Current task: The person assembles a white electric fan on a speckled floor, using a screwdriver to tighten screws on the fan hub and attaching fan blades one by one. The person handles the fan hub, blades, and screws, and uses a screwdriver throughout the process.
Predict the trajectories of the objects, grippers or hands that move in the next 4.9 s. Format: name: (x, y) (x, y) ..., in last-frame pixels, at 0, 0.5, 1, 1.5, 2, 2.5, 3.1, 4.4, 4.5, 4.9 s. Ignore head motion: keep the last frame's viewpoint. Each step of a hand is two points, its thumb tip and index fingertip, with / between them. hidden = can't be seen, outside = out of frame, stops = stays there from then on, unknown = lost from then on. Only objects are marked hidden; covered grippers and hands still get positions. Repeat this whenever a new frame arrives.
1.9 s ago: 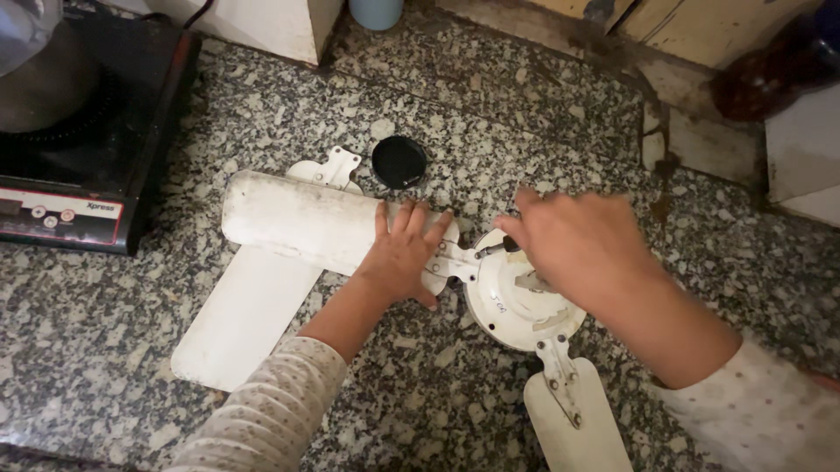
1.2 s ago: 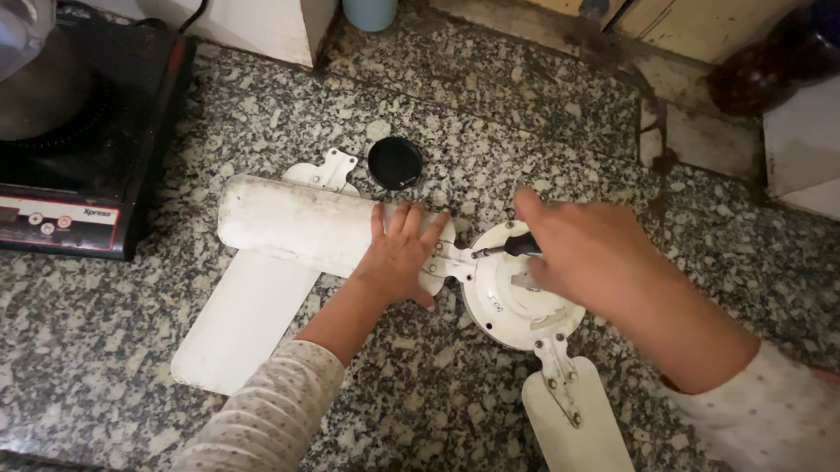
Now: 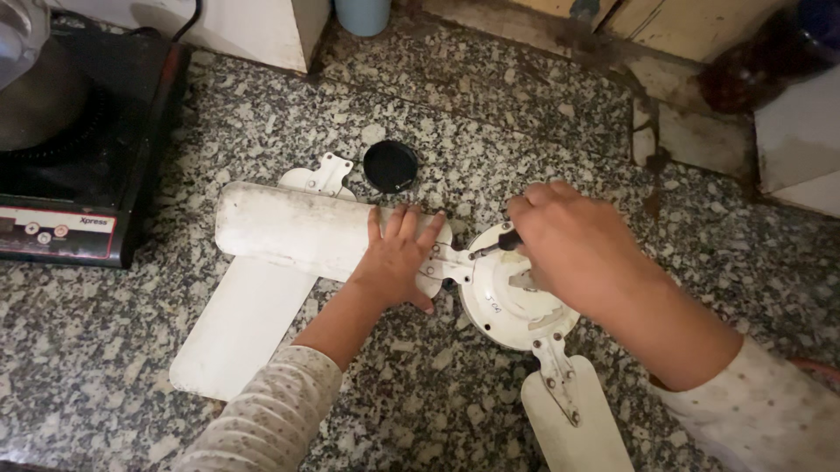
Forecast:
black-handled screwdriver: (508, 241) (509, 242) (499, 248) (501, 249) (501, 247) (495, 250) (499, 248) (493, 243) (491, 243) (488, 251)
right hand: (519, 257)/(515, 213) (506, 253)/(516, 213) (504, 256)/(526, 228) (504, 258)/(533, 244) (510, 266)/(518, 231) (508, 261)/(507, 225) (528, 275)/(513, 234) (528, 264)/(505, 249) (524, 258)/(507, 247) (521, 275)/(507, 243)

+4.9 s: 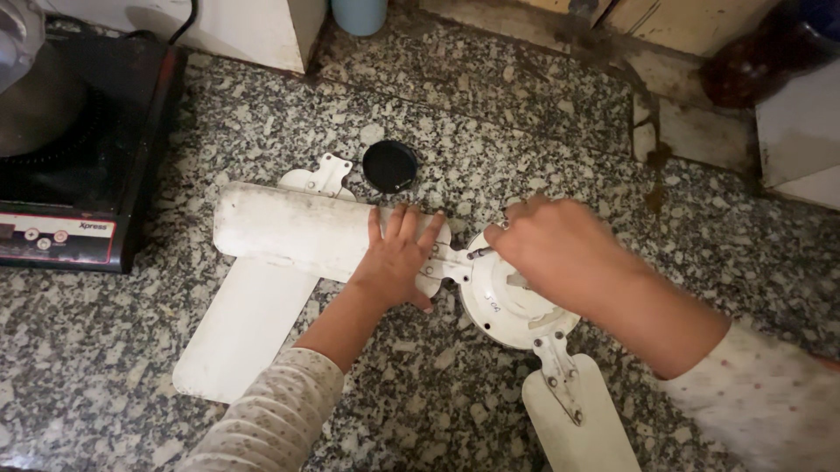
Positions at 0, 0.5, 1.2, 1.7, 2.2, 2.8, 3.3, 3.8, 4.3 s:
black-handled screwdriver: (487, 249) (482, 255) (486, 253) (492, 254) (482, 255) (492, 255) (465, 332) (430, 315) (434, 330)
left hand: (426, 312)/(436, 212) (426, 311)/(436, 212) (426, 310)/(436, 208) (427, 309)/(436, 210) (426, 311)/(435, 213) (428, 309)/(434, 209) (425, 300)/(433, 206) (410, 219)/(416, 212) (397, 177)/(398, 178)
right hand: (521, 273)/(506, 241) (518, 270)/(520, 265) (517, 272)/(514, 258) (523, 275)/(521, 266) (517, 265)/(513, 267) (507, 261)/(507, 262) (485, 365)/(470, 326) (442, 331)/(436, 304) (452, 250)/(446, 232)

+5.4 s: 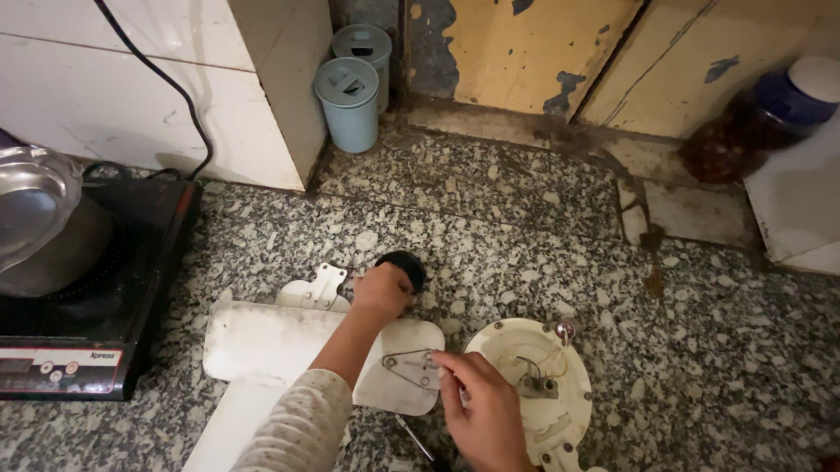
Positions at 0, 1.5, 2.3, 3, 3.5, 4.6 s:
small metal screw: hidden (497, 421) (449, 405) (451, 402) (441, 400) (445, 404)
left hand: (409, 300)/(409, 294) (345, 389)/(331, 387) (352, 379)/(354, 390) stops
right hand: (444, 371)/(437, 354) (507, 409)/(497, 397) (470, 402)/(466, 394) (463, 392)/(468, 390) (457, 391)/(470, 375) (461, 407)/(461, 395)

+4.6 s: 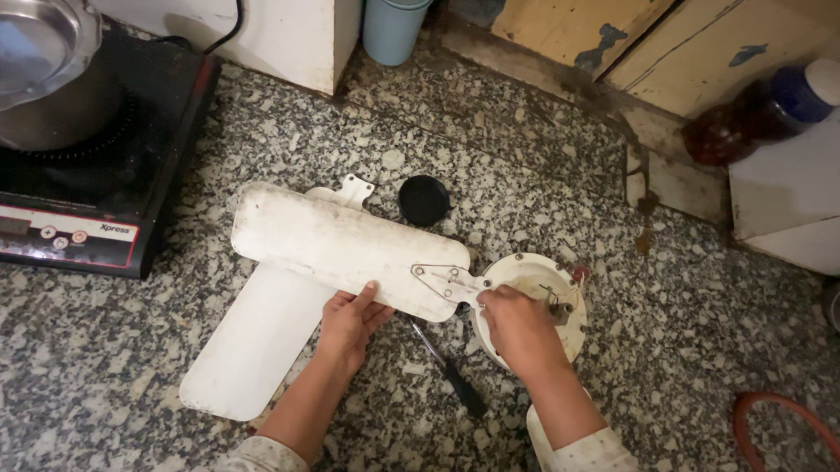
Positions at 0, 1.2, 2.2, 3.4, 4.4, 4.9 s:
black-handled screwdriver: (451, 374) (550, 352) (548, 330) (524, 311) (510, 301) (535, 290)
smudged white fan blade: (350, 252) (355, 251) (358, 251) (358, 251) (371, 235) (376, 231)
left hand: (372, 281)/(373, 292) (376, 283)/(381, 291) (484, 313)/(488, 305) (489, 315)/(489, 307) (509, 316)/(504, 297) (499, 304)/(506, 292)
right hand: (483, 312)/(482, 303) (552, 371)/(554, 346) (570, 357)/(549, 321) (544, 322)/(535, 310) (522, 304)/(537, 307) (525, 300)/(555, 293)

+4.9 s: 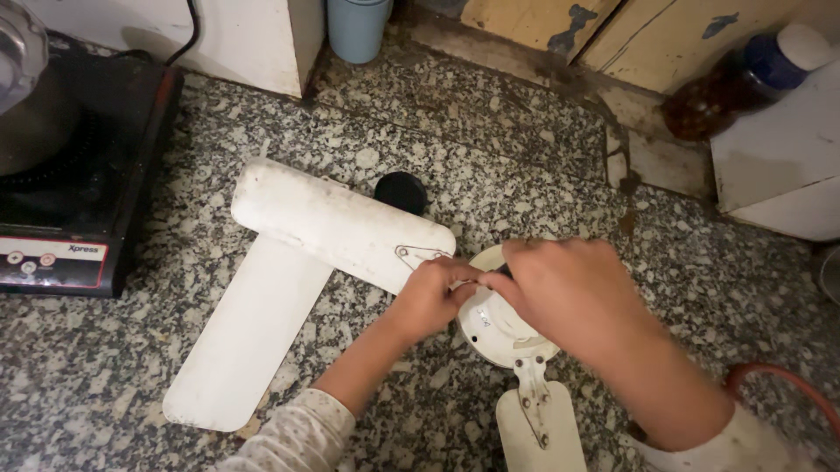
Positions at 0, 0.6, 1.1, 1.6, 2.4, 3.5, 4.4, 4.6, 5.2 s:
black-handled screwdriver: (500, 273) (501, 280) (503, 282) (501, 277) (497, 278) (506, 296) (495, 286) (502, 288) (494, 296)
smudged white fan blade: (344, 228) (333, 250) (330, 255) (331, 256) (327, 271) (317, 266) stops
left hand: (473, 290)/(480, 278) (483, 302)/(484, 288) (481, 300)/(487, 287) (485, 303)/(491, 288) (483, 302)/(488, 287) (411, 338)/(431, 247) (408, 329)/(435, 241) stops
right hand: (492, 284)/(522, 274) (485, 294)/(529, 287) (490, 307)/(528, 289) (480, 301)/(515, 272) (498, 302)/(519, 279) (518, 316)/(533, 281) (502, 298)/(530, 272) (515, 305)/(531, 272) (490, 286)/(529, 273)

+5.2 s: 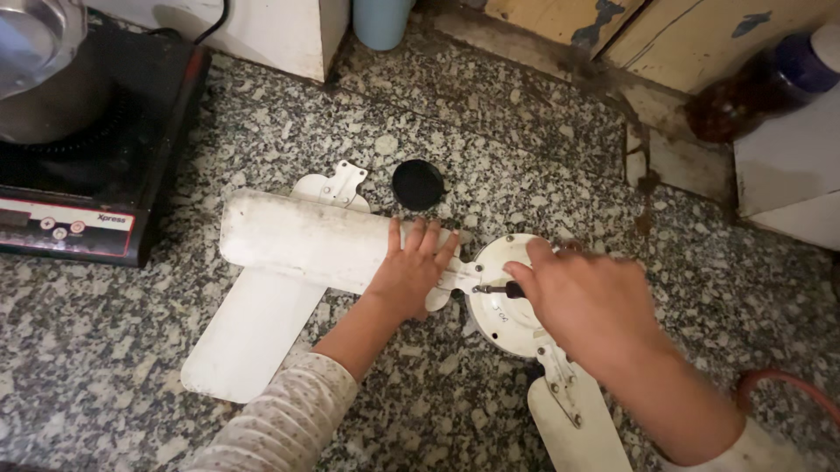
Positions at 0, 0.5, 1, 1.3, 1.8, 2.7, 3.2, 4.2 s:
black-handled screwdriver: (512, 290) (512, 288) (510, 283) (516, 279) (517, 283) (513, 285) (518, 280) (506, 270)
smudged white fan blade: (339, 248) (339, 248) (339, 248) (339, 248) (339, 248) (339, 248) (361, 250) (381, 252)
round white fan hub with blade: (522, 295) (522, 295) (522, 295) (522, 295) (522, 295) (522, 295) (532, 303) (559, 314)
left hand: (420, 317)/(453, 230) (421, 318)/(453, 231) (420, 316)/(453, 230) (419, 316)/(453, 231) (420, 316)/(454, 231) (506, 306)/(511, 279) (507, 293)/(512, 267) (500, 286)/(503, 237)
right hand: (509, 279)/(549, 269) (502, 308)/(509, 276) (514, 293)/(525, 264) (511, 295)/(552, 275) (495, 287)/(564, 308) (520, 307)/(507, 266) (517, 298)/(515, 255) (517, 290)/(506, 248)

